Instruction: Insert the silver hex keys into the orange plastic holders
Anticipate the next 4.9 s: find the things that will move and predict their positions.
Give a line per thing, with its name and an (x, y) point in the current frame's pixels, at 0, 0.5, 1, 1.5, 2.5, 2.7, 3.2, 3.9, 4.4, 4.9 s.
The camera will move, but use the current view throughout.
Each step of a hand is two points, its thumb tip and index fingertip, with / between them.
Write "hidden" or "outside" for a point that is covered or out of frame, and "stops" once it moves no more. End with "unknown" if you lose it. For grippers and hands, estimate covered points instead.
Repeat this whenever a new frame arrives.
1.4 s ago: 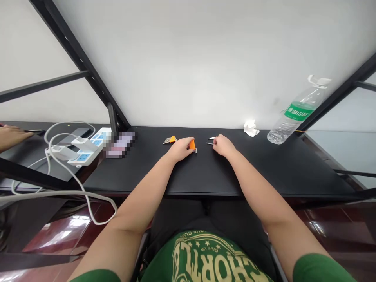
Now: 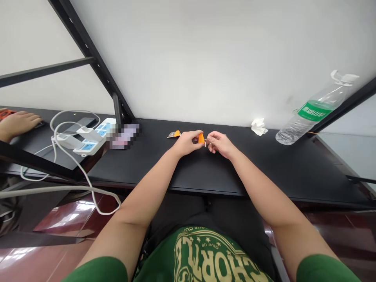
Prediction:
medium silver hex key: hidden hidden (216, 141) (205, 145) (206, 142) (208, 142) hidden hidden hidden hidden
medium silver hex key: hidden hidden hidden hidden hidden hidden (221, 140) (206, 141) (206, 139) (206, 137)
right hand: (206, 137)/(208, 140) (217, 138)/(216, 138) (220, 142)/(218, 142) (209, 147)/(207, 147) (206, 138)/(208, 142) (208, 135)/(209, 142) (222, 142)/(219, 142) (210, 141)/(208, 143) (205, 136)/(207, 139) (205, 136)/(207, 139)

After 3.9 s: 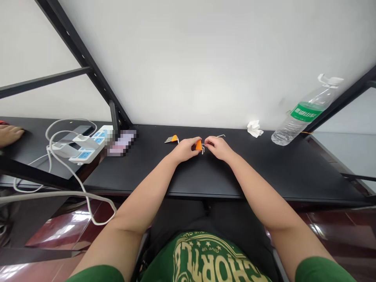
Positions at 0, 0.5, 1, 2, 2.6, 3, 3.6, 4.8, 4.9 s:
slim silver hex key: (222, 136) (222, 136) (222, 136) (222, 136) (220, 137) (218, 140) (210, 143) stops
left hand: (198, 151)/(203, 142) (202, 151)/(205, 147) (202, 146)/(202, 137) (204, 147)/(204, 136) (202, 150)/(202, 137) (201, 149)/(204, 142) (201, 152)/(203, 140) (208, 153)/(209, 143) (209, 152)/(209, 142)
right hand: (207, 145)/(206, 147) (203, 140)/(205, 142) (202, 140)/(205, 143) (206, 140)/(208, 143) (221, 138)/(219, 134) (221, 140)/(219, 143) (213, 145)/(211, 145) (212, 131)/(209, 141) (212, 130)/(209, 141)

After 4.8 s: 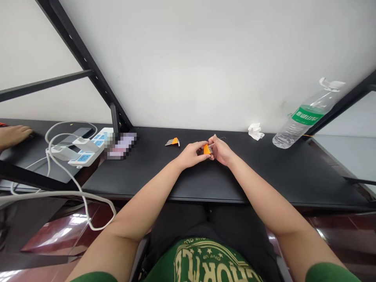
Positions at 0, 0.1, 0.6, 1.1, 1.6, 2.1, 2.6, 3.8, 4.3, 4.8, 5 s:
thin silver hex key: hidden hidden hidden (222, 139) (214, 148) (208, 147) (206, 148) (208, 148) hidden hidden hidden
left hand: (210, 156)/(211, 146) (210, 155)/(211, 145) (211, 155)/(213, 146) (204, 155)/(205, 141) (201, 155)/(202, 143) (203, 156)/(204, 146) (203, 157)/(205, 147) (205, 157)/(207, 147) (204, 158)/(204, 145) (203, 160)/(203, 149) (202, 160)/(203, 150)
right hand: (214, 134)/(210, 144) (213, 133)/(210, 144) (210, 140)/(211, 144) (220, 140)/(220, 141) (218, 154)/(218, 152) (211, 150)/(209, 151) (210, 147)/(206, 150) (207, 146)/(209, 149) (218, 142)/(219, 135) (220, 149)/(218, 149) (218, 155)/(218, 155)

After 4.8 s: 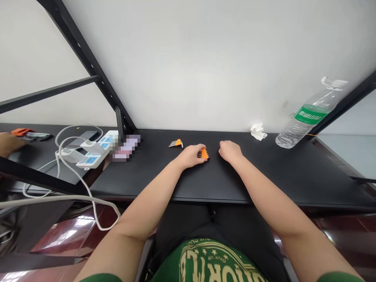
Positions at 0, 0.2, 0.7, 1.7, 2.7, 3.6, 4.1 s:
orange plastic hex key holder: (204, 154) (204, 154) (204, 154) (207, 154) (209, 155) stops
smallest silver hex key: hidden hidden (216, 152) (210, 147) (211, 147) stops
left hand: (206, 160)/(206, 150) (206, 160)/(206, 150) (206, 160)/(207, 149) (210, 160)/(208, 149) (211, 162)/(210, 151) (212, 162)/(213, 151) (213, 162)/(214, 150)
right hand: (222, 149)/(221, 150) (221, 156)/(221, 155) (213, 146)/(214, 147) (208, 147)/(208, 142) (209, 147)/(208, 143) (211, 146)/(213, 148) (212, 146)/(212, 145)

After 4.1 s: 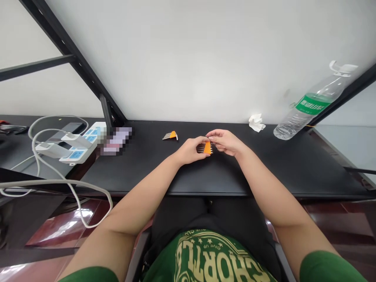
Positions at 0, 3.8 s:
orange plastic hex key holder: (207, 148) (227, 143)
smallest silver hex key: (209, 141) (216, 139)

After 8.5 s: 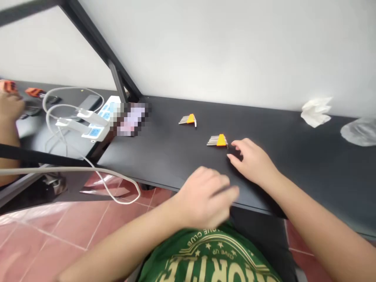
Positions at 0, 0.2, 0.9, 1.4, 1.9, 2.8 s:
orange plastic hex key holder: (222, 140) (219, 139) (218, 138) (214, 131) (234, 133) (225, 120)
largest silver hex key: (215, 144) (217, 144) (224, 144) (234, 138) (237, 136) (240, 133)
left hand: (225, 181)/(231, 164) (221, 150)/(221, 134) (224, 149)/(221, 134) (219, 138)/(220, 123) (239, 138)/(239, 130) (228, 127)/(229, 114)
right hand: (233, 154)/(232, 146) (227, 146)/(227, 147) (226, 145)/(224, 142) (243, 140)/(243, 138) (242, 135)/(236, 132) (243, 138)/(242, 138)

